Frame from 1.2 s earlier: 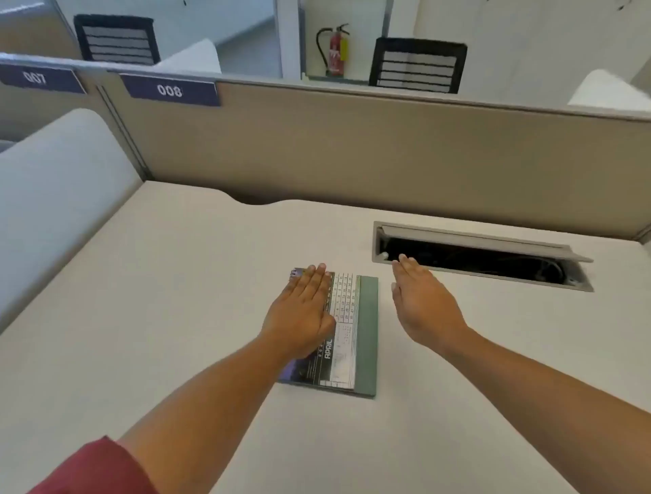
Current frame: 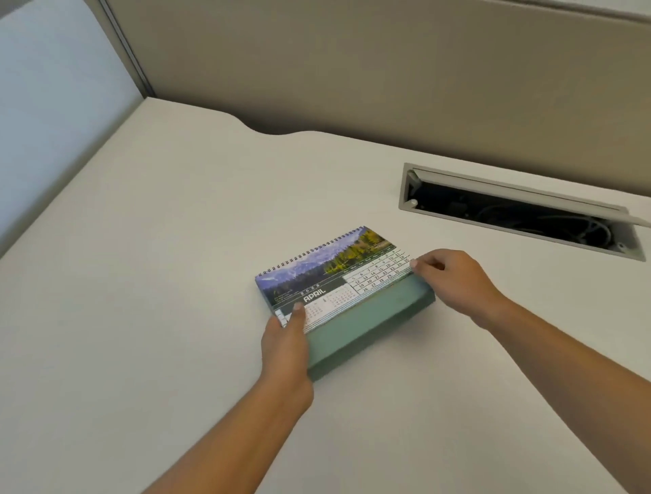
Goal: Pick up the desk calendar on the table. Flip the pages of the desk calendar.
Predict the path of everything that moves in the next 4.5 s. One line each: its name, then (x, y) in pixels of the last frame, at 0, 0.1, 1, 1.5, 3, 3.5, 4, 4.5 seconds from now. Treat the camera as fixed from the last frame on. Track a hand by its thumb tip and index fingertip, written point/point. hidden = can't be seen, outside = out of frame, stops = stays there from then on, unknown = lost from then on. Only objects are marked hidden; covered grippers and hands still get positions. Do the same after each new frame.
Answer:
spiral-bound desk calendar with green base: (342, 295) (349, 291) (348, 338) (348, 350) (368, 364) (374, 366) (365, 366) (365, 366)
left hand: (300, 304)/(307, 302) (307, 293)/(309, 292) (246, 314)/(308, 322) (236, 333)/(311, 325) (240, 339)/(318, 332) (246, 338)/(325, 333) (234, 342)/(315, 330) (233, 343)/(315, 331)
right hand: (412, 260)/(413, 271) (432, 270)/(427, 280) (448, 349)/(442, 334) (473, 332)/(454, 336) (493, 305)/(487, 291) (496, 350)/(484, 364) (490, 359)/(478, 365) (457, 398)/(475, 347)

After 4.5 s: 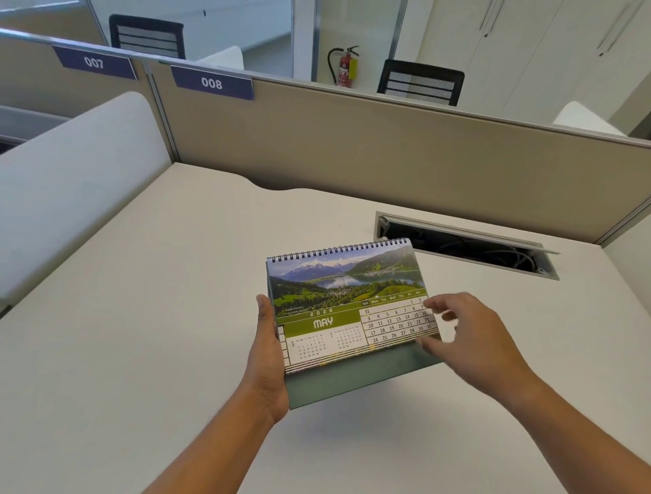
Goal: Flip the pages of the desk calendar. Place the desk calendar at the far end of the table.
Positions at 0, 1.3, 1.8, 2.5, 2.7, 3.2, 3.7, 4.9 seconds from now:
spiral-bound desk calendar with green base: (353, 320) (354, 320) (351, 317) (355, 334) (376, 341) (379, 328) (372, 286) (336, 217)
left hand: (267, 296)/(318, 302) (264, 296)/(320, 302) (258, 296)/(318, 301) (274, 299)/(324, 312) (304, 310)/(335, 326) (291, 300)/(323, 313) (293, 258)/(318, 273) (282, 188)/(299, 210)
right hand: (415, 340)/(424, 305) (399, 351)/(381, 309) (393, 336)/(385, 322) (417, 219)/(426, 222) (420, 159)/(428, 145) (415, 218)/(420, 222) (446, 224)/(434, 244) (367, 182)/(370, 193)

